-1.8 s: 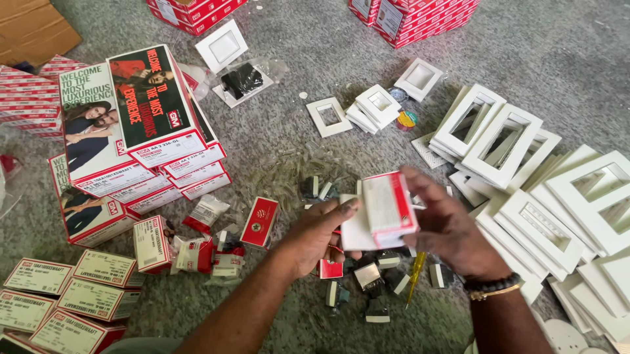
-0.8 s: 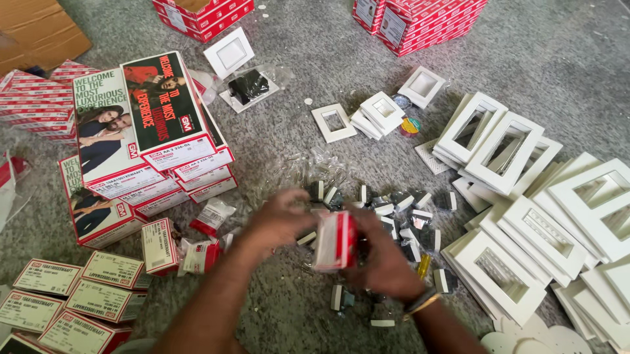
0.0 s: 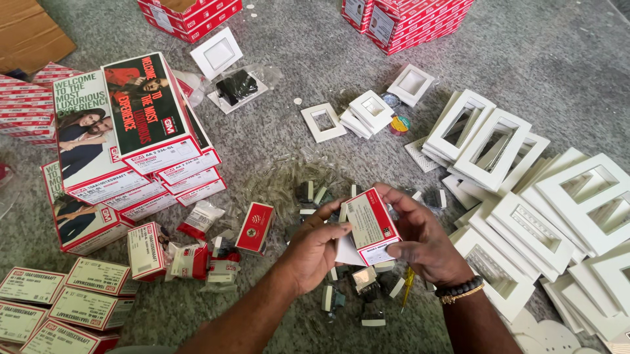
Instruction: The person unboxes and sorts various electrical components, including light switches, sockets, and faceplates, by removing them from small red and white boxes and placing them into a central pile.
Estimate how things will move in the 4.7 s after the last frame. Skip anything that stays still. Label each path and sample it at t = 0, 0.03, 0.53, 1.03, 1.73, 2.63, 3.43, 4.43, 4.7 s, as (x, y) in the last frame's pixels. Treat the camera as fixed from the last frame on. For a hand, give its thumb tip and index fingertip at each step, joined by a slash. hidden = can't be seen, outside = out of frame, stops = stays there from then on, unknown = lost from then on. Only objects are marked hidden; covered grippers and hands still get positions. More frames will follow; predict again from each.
small red and white box: (370, 227) (370, 227) (353, 235) (361, 229) (361, 216) hidden hidden hidden hidden
small red and white box: (255, 227) (255, 227) (255, 227) (255, 227) (255, 227) (264, 222) (353, 231) (357, 237) (366, 228)
left hand: (345, 225)/(349, 201) (341, 224)/(348, 203) (331, 252)/(319, 240) (321, 228)/(310, 218) (333, 223)/(334, 221) (272, 226)/(248, 192) (359, 274)/(349, 190) (357, 256)/(355, 200) (355, 267)/(354, 201)
right hand: (387, 253)/(374, 189) (389, 252)/(375, 189) (347, 274)/(356, 204) (358, 258)/(371, 200) (383, 258)/(386, 178) (362, 258)/(358, 224) (361, 232)/(364, 214) (358, 237)/(360, 222) (390, 222)/(376, 212)

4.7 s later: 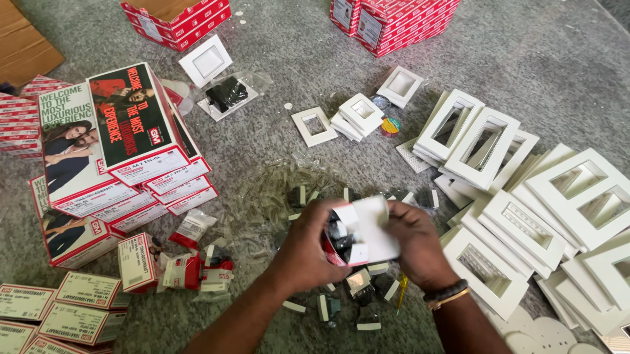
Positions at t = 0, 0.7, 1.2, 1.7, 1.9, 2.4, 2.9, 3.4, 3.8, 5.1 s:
small red and white box: (352, 234) (362, 232) (369, 217) (384, 233) (326, 254) hidden hidden hidden hidden hidden
large red box with black printed lid: (134, 119) (134, 119) (134, 119) (134, 119) (134, 119) (134, 119) (125, 108) (326, 219) (350, 233) (324, 241)
yellow screwdriver: (402, 290) (402, 290) (402, 290) (402, 290) (402, 290) (402, 290) (397, 278) (407, 252) (420, 217) (338, 212)
left hand: (345, 273)/(342, 207) (316, 213)/(308, 211) (316, 215)/(314, 213) (352, 235)/(343, 225) (303, 235)/(301, 232) (80, 166)/(52, 170) (164, 151)/(107, 133) (313, 253)/(295, 205) (339, 268)/(317, 226) (331, 283)/(311, 223)
right hand: (379, 227)/(365, 217) (353, 253)/(370, 196) (364, 240)/(388, 183) (419, 193)/(394, 214) (411, 209)/(395, 224) (393, 225)/(390, 226) (408, 257)/(416, 265) (405, 263)/(419, 257) (405, 214)/(414, 220) (333, 211)/(336, 212)

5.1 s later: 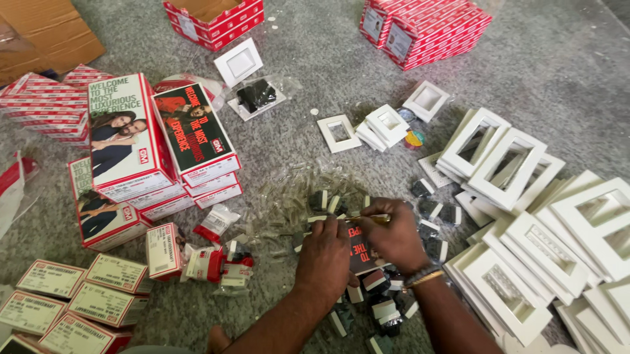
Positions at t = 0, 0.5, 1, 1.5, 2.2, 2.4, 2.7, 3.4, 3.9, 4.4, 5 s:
large red box with black printed lid: (354, 246) (369, 245) (373, 246) (351, 251) (345, 259) (346, 260) (372, 256) (372, 240) (355, 209) (368, 229) (358, 243)
yellow screwdriver: (374, 218) (404, 231) (429, 303) stops
left hand: (354, 287)/(338, 227) (355, 288)/(332, 224) (356, 287)/(328, 226) (352, 288)/(326, 220) (348, 250)/(343, 230) (331, 217)/(328, 226) (352, 262)/(340, 235) (347, 243)/(362, 229) (319, 225)/(329, 188) (331, 268)/(349, 218) (297, 218)/(305, 231)
right hand: (362, 217)/(364, 218) (393, 227)/(390, 225) (412, 278)/(426, 257) (375, 260)/(354, 209) (368, 246)/(348, 219) (376, 252)/(364, 224) (386, 279)/(383, 267) (412, 243)/(415, 243) (389, 269)/(376, 228) (405, 241)/(394, 231) (411, 220)/(390, 238)

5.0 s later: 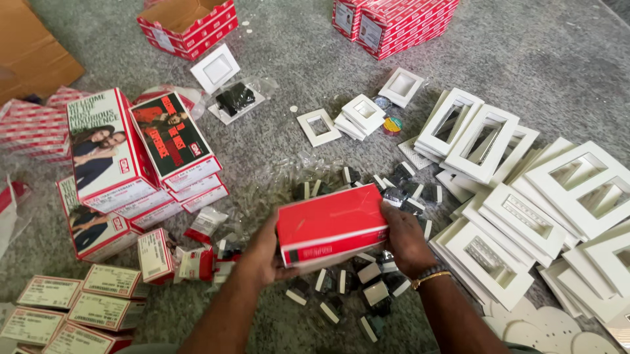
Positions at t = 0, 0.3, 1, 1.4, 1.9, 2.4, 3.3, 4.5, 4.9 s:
large red box with black printed lid: (331, 226) (339, 218) (339, 210) (344, 204) (266, 159) hidden hidden hidden hidden
small red box with black panel: hidden hidden hidden hidden (389, 233) (388, 229) (352, 236) (386, 191) (398, 185)
left hand: (275, 209)/(287, 222) (282, 200)/(302, 205) (288, 195)/(293, 204) (290, 190)/(278, 190) (195, 158)/(184, 151) outside (367, 271)/(341, 205) (352, 252)/(331, 210) (340, 294)/(333, 221)
right hand: (385, 201)/(368, 220) (397, 200)/(383, 208) (401, 184)/(381, 206) (412, 186)/(395, 204) (397, 231)/(407, 223) (389, 255)/(401, 228) (362, 236)/(355, 238) (380, 230)/(399, 185) (399, 219)/(430, 182)

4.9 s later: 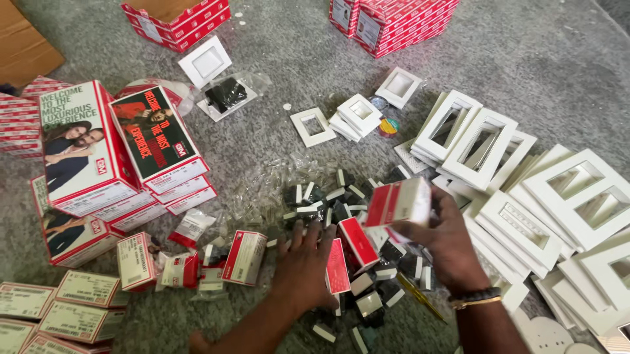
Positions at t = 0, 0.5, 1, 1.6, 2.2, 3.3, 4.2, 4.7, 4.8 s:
small red box with black panel: (337, 265) (345, 246) (350, 253) (349, 259) (351, 247) (341, 236) (142, 140) hidden hidden
small red box with black panel: (357, 244) (357, 244) (357, 244) (357, 244) (357, 244) (357, 244) (357, 244) (341, 246) (329, 250)
small red box with black panel: (399, 205) (395, 339) stops
left hand: (333, 305)/(327, 228) (344, 279)/(336, 198) (352, 285)/(348, 219) (351, 290)/(356, 220) (356, 282)/(340, 209) (295, 214)/(287, 212) (183, 197)/(186, 194) (320, 256)/(291, 194) (354, 290)/(319, 203)
right hand: (395, 228)/(426, 190) (364, 268)/(374, 215) (356, 263)/(353, 221) (354, 262)/(345, 231) (376, 243)/(365, 215) (331, 262)/(344, 204) (383, 232)/(390, 217) (358, 253)/(371, 241) (351, 257)/(361, 247)

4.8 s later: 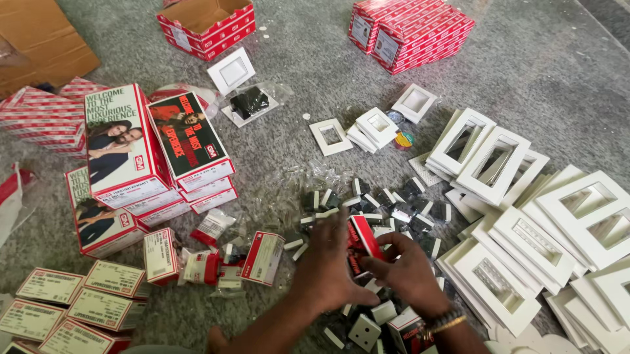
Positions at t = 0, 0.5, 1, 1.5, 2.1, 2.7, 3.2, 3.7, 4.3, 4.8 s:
small red box with black panel: (338, 260) (338, 260) (338, 260) (338, 260) (338, 260) (326, 268) (357, 254) (373, 258) (375, 236) (392, 242)
small red box with black panel: (361, 246) (371, 261) (375, 244) (388, 235) (329, 222) hidden hidden hidden hidden hidden
left hand: (369, 294)/(338, 208) (370, 288)/(364, 224) (383, 274)/(360, 236) (344, 239)/(337, 238) (314, 214)/(306, 210) (293, 246)/(297, 207) (359, 285)/(342, 215) (361, 293)/(357, 222) (331, 220)/(323, 227) (323, 230)/(311, 219)
right hand: (367, 263)/(376, 253) (367, 257)/(364, 242) (412, 230)/(379, 223) (368, 259)/(397, 207) (376, 272)/(392, 200) (310, 287)/(340, 236) (352, 258)/(345, 244) (378, 252)/(368, 228) (366, 259)/(369, 221) (371, 253)/(391, 207)

